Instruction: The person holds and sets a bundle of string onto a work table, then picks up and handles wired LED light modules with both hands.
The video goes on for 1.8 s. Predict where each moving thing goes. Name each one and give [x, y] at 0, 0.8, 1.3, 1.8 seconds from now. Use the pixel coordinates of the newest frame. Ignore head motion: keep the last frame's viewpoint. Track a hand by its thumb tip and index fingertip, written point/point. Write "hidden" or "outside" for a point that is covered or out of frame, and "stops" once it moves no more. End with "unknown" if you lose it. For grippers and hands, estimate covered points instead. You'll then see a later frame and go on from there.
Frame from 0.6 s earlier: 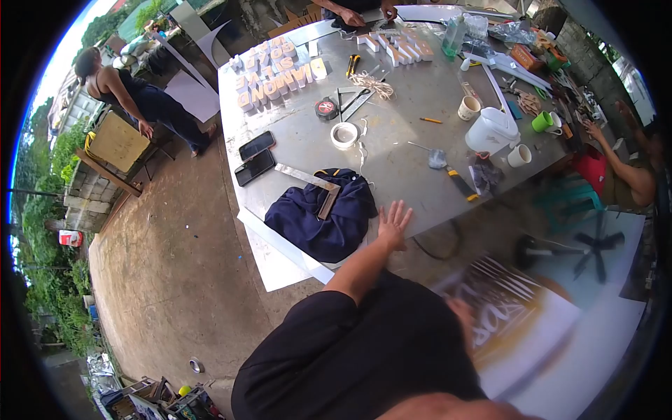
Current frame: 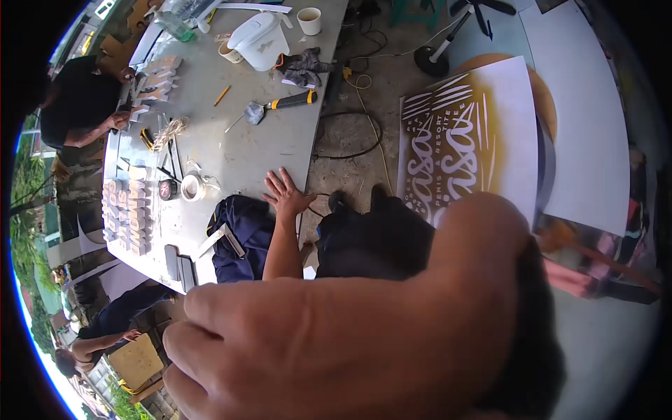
right hand: [340, 360]/[323, 331] [240, 400]/[215, 336] [263, 406]/[222, 346] [332, 325]/[311, 298]

